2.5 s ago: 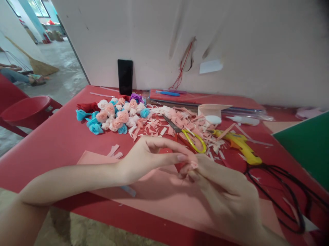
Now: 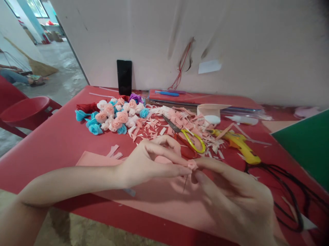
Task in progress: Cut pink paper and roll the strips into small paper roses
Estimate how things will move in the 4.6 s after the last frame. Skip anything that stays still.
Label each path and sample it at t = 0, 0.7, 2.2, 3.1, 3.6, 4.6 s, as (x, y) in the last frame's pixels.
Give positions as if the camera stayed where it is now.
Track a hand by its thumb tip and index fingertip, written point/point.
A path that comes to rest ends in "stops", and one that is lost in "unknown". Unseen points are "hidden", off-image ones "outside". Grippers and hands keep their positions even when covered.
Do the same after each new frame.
small pink paper rose on a wire stem: (192, 165) (191, 166) (191, 174) (186, 168) (185, 167) (193, 173)
left hand: (189, 175)/(200, 165) (189, 175)/(196, 167) (188, 182)/(193, 172) (188, 175)/(186, 175) (189, 176)/(183, 175) (189, 166)/(191, 172)
right hand: (191, 169)/(189, 170) (192, 177)/(190, 173) (185, 186)/(188, 195) (182, 170)/(181, 183) (181, 173)/(175, 181) (184, 180)/(186, 195)

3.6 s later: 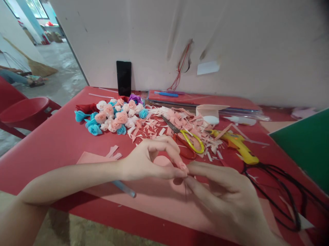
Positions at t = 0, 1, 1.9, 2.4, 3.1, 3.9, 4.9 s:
small pink paper rose on a wire stem: (184, 167) (191, 173) (189, 173) (188, 175) (189, 173) (192, 172) (190, 176)
left hand: (188, 176)/(181, 175) (188, 166)/(189, 172) (186, 169)/(180, 170) (192, 173)/(181, 170) (192, 174)/(182, 169) (188, 173)/(182, 169) (176, 173)/(175, 175)
right hand: (180, 173)/(174, 181) (182, 180)/(184, 195) (181, 175)/(181, 193) (189, 174)/(182, 188) (197, 176)/(190, 183) (196, 177)/(191, 182) (187, 182)/(184, 187)

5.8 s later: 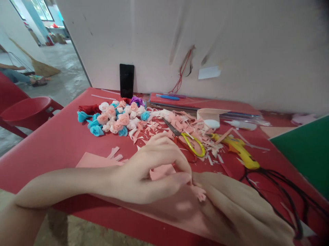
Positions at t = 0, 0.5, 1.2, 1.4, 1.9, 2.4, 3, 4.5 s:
small pink paper rose on a wire stem: (200, 195) (192, 182) (192, 178) (190, 179) (181, 181) (179, 179) (177, 185) (185, 177)
left hand: (188, 173)/(187, 187) (188, 169)/(190, 185) (196, 185)/(190, 184) (194, 184)/(186, 183) (182, 185)/(181, 185) (177, 184)/(177, 184) (177, 191)/(173, 189) (186, 182)/(179, 181)
right hand: (202, 190)/(181, 187) (197, 181)/(187, 192) (199, 181)/(196, 194) (200, 182)/(194, 195) (194, 187)/(187, 206) (195, 183)/(193, 211) (193, 198)/(188, 207) (185, 176)/(185, 205)

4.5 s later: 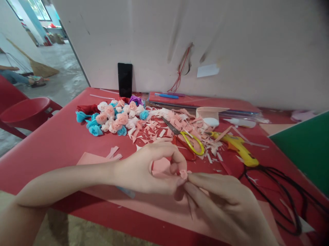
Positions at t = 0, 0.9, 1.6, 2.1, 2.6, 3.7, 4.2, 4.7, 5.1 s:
small pink paper rose on a wire stem: (184, 175) (190, 179) (191, 177) (186, 176) hidden (186, 196) (185, 191) (186, 195) (181, 196)
left hand: (184, 180)/(177, 179) (193, 180)/(182, 183) (175, 172)/(174, 176) unknown
right hand: (183, 174)/(183, 203) (192, 176)/(189, 205) (187, 184)/(185, 201) (186, 178)/(178, 199) (183, 187)/(179, 202) (184, 194)/(185, 205) (187, 194)/(187, 199) (183, 190)/(186, 197) (179, 189)/(181, 194)

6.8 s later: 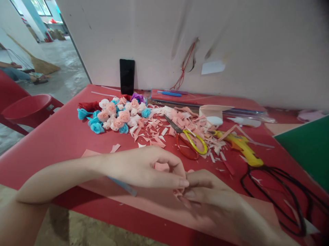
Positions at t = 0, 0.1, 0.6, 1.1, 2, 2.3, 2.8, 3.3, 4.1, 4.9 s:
small pink paper rose on a wire stem: (178, 193) (180, 195) (183, 198) (180, 197) (194, 163) (196, 166) (200, 174) (202, 184) (199, 176) (191, 167)
left hand: (189, 186)/(177, 192) (190, 187)/(178, 192) (190, 194)/(179, 193) (188, 190)/(177, 192) (191, 167)/(193, 177) (193, 168)/(195, 180) (202, 173)/(211, 191) (202, 180)/(208, 204) (192, 177)/(202, 184) (188, 172)/(199, 172)
right hand: (184, 197)/(185, 197) (184, 196)/(185, 195) (188, 198)/(186, 194) (185, 197)/(183, 193) (181, 170)/(179, 171) (181, 170)/(173, 167) (184, 176)/(183, 193) (183, 179)/(193, 210) (187, 182)/(182, 187) (180, 175)/(176, 183)

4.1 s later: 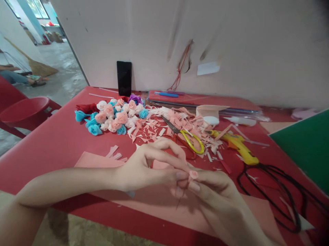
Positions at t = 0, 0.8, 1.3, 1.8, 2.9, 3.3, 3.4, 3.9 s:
small pink paper rose on a wire stem: (193, 176) (185, 167) (189, 171) (193, 183) (178, 164) (157, 188) (154, 185) (150, 182)
left hand: (187, 177)/(196, 184) (183, 172)/(193, 171) (189, 171)/(188, 172) (194, 182)/(189, 180) (167, 145)/(170, 149) (140, 153)/(143, 158) (135, 155)/(139, 159) (129, 163)/(133, 166)
right hand: (182, 182)/(177, 186) (175, 175)/(172, 183) (187, 171)/(178, 177) (185, 181)/(174, 188) (179, 167)/(180, 182) (162, 186)/(157, 197) (162, 184)/(155, 195) (160, 184)/(152, 189)

